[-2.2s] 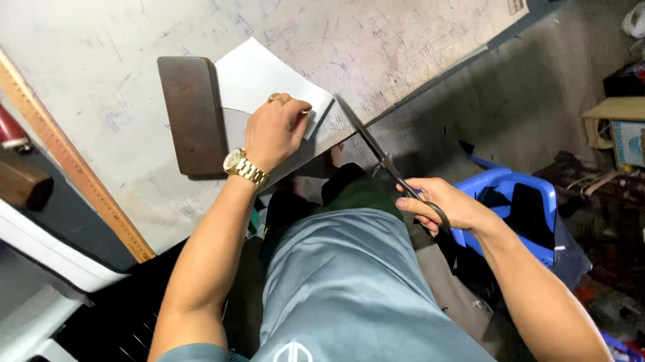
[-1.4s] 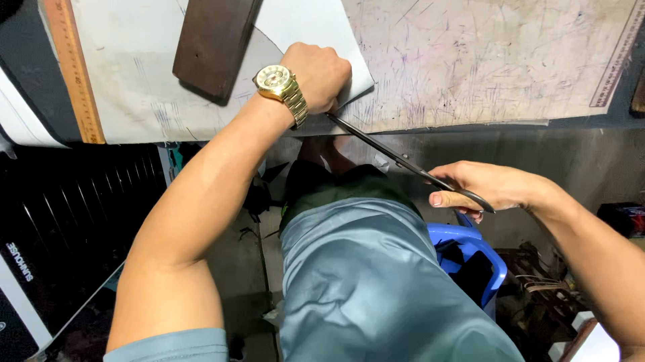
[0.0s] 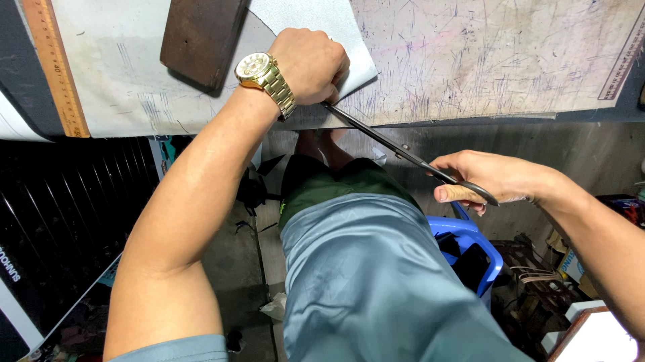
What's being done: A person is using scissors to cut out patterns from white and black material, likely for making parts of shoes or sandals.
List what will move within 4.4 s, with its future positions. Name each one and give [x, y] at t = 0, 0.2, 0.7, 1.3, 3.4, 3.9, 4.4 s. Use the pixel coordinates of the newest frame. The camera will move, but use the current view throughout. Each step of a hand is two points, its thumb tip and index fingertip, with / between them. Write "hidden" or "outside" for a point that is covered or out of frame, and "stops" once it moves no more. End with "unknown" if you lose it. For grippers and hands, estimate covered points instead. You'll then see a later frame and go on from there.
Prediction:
large metal tailor's scissors: [405, 155] [404, 155] [406, 152] [527, 81] outside stops
white and black fabric piece: [317, 20] [317, 22] [316, 20] [319, 14] outside [313, 7] outside
left hand: [332, 97]/[330, 89] [333, 96]/[329, 89] [330, 94]/[330, 90] [399, 153]/[403, 126] unknown
right hand: [432, 197]/[440, 196] [430, 197]/[440, 195] [428, 198]/[449, 188] [506, 151]/[515, 149] [241, 48]/[235, 14] [330, 66]/[332, 52] [319, 16]/outside

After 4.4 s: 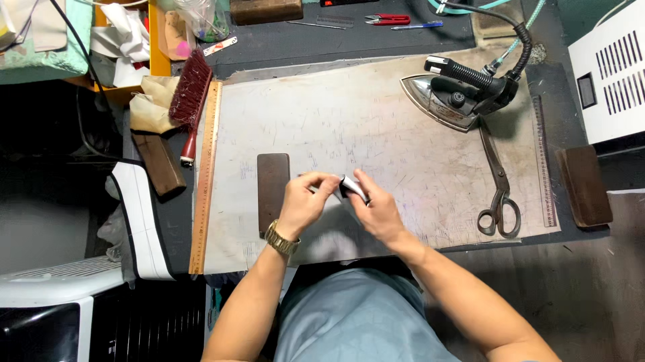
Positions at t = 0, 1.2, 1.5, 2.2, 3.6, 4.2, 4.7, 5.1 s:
white and black fabric piece: [348, 187] [361, 182] [355, 182] [358, 184] [364, 183] [369, 181] [368, 182] [371, 177]
dark brown rectangular weight block: [272, 191] [272, 191] [272, 191] [272, 191] [276, 186] [283, 172] stops
left hand: [339, 180]/[341, 190] [359, 206]/[355, 186] [356, 207]/[351, 187] [355, 207]/[352, 186] [309, 192]/[297, 174] [354, 180]/[361, 172] [358, 182]/[366, 177] [363, 179]/[371, 173]
right hand: [351, 199]/[361, 168] [376, 187]/[380, 176] [361, 192]/[369, 173] [373, 148]/[374, 142] [407, 188]/[409, 186] [411, 183]/[410, 181] [420, 186]/[420, 185] [474, 201]/[472, 198]

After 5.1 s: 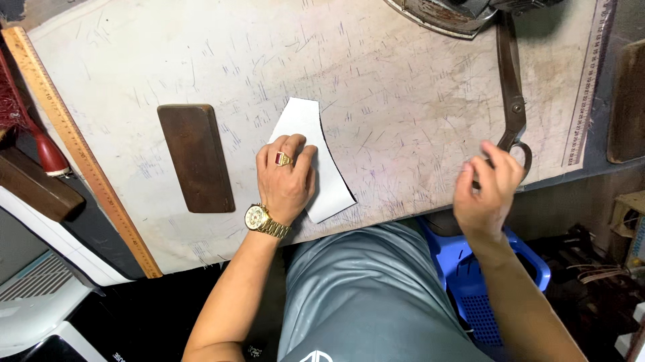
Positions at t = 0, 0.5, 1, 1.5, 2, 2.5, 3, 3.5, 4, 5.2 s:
large metal tailor's scissors: [515, 109] [504, 123] [359, 199] [340, 198] [333, 191] [329, 191] [326, 191] [325, 186] [355, 193] [435, 106]
white and black fabric piece: [314, 156] [309, 161] [312, 158] [300, 144] [299, 141] [301, 140] [300, 142] [299, 141] [304, 152] [307, 160]
left hand: [304, 157]/[313, 149] [325, 173]/[325, 167] [333, 161]/[319, 155] [325, 158]/[320, 155] [325, 156]/[320, 154] [325, 156]/[320, 154] [322, 155]/[318, 153] [322, 155]/[318, 152] [313, 165]/[314, 150] [314, 172]/[307, 141]
right hand: [463, 166]/[461, 161] [487, 185]/[499, 167] [354, 237]/[350, 227] [333, 236]/[329, 232] [319, 228]/[325, 225] [314, 227]/[318, 228] [311, 224]/[314, 225] [305, 219]/[313, 223] [343, 225]/[332, 222] [439, 142]/[470, 114]

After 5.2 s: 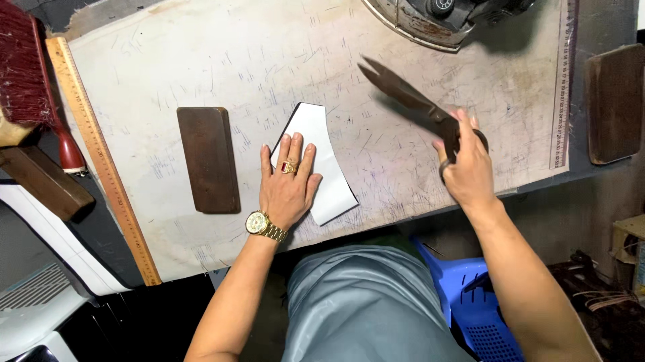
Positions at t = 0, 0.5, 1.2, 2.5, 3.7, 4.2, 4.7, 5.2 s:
large metal tailor's scissors: [431, 113] [504, 152] [530, 158] [393, 193] [384, 236] [366, 225] [362, 225] [359, 217]
left hand: [321, 173]/[315, 143] [316, 172]/[308, 144] [311, 192]/[310, 178] [352, 194]/[345, 184] [345, 200]/[341, 196] [343, 205]/[340, 198] [342, 204]/[340, 197] [333, 205]/[334, 200]
right hand: [436, 143]/[463, 115] [486, 180]/[511, 164] [504, 195]/[532, 184] [405, 235]/[402, 223] [394, 275]/[391, 283] [368, 266]/[365, 256] [360, 266]/[360, 261] [350, 262]/[355, 252]

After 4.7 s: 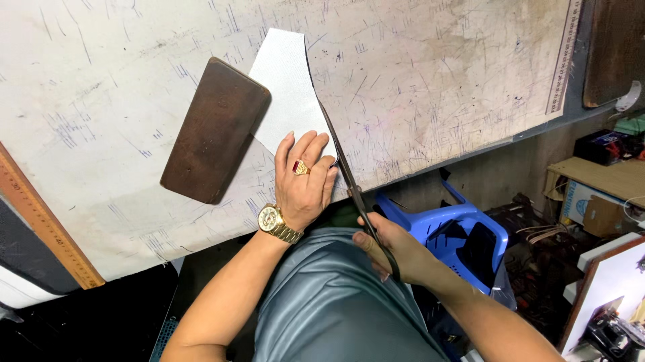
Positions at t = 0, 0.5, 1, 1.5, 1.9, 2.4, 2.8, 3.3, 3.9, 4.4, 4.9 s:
large metal tailor's scissors: [354, 191] [351, 184] [344, 185] [341, 182] [336, 179] [330, 172] [326, 172] [319, 159] [314, 159] [311, 150] [507, 204]
right hand: [357, 237]/[354, 231] [347, 234]/[348, 221] [335, 230]/[342, 220] [335, 231]/[339, 220] [326, 229]/[334, 219] [318, 224]/[326, 213] [310, 219]/[323, 213] [300, 210]/[314, 202] [295, 208]/[305, 202] [290, 195]/[300, 192] [483, 195]/[457, 207]

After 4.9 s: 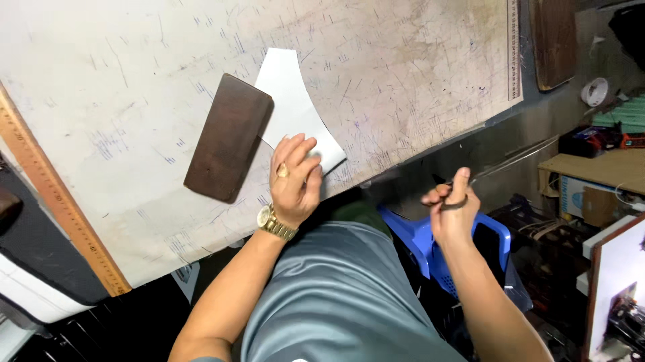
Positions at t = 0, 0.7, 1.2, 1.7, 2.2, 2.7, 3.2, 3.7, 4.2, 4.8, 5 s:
large metal tailor's scissors: [482, 169] [316, 36] outside stops
white and black fabric piece: [292, 113] [289, 118] [289, 118] [337, 121] outside [490, 79] [409, 72] [409, 72] [407, 83] outside outside
dark brown rectangular weight block: [229, 138] [228, 126] [142, 91] [113, 82] stops
red hand brush: hidden outside outside outside [362, 57] [365, 86] [233, 69] [336, 24] [257, 108] [311, 66] [11, 89]
left hand: [310, 160]/[311, 154] [247, 156]/[216, 134] [132, 117]/[94, 109] [6, 124]/[37, 148] [356, 118]/[353, 142] [330, 146]/[327, 163] [239, 144]/[251, 159] [339, 120]/[343, 126] [276, 181]/[283, 184] [298, 143]/[293, 145] [98, 169]/[107, 182]
right hand: [464, 171]/[445, 185] [327, 92]/[345, 80] outside [363, 99]/[374, 106] outside [563, 54]/[547, 55] outside outside [419, 56]/[431, 39] outside outside

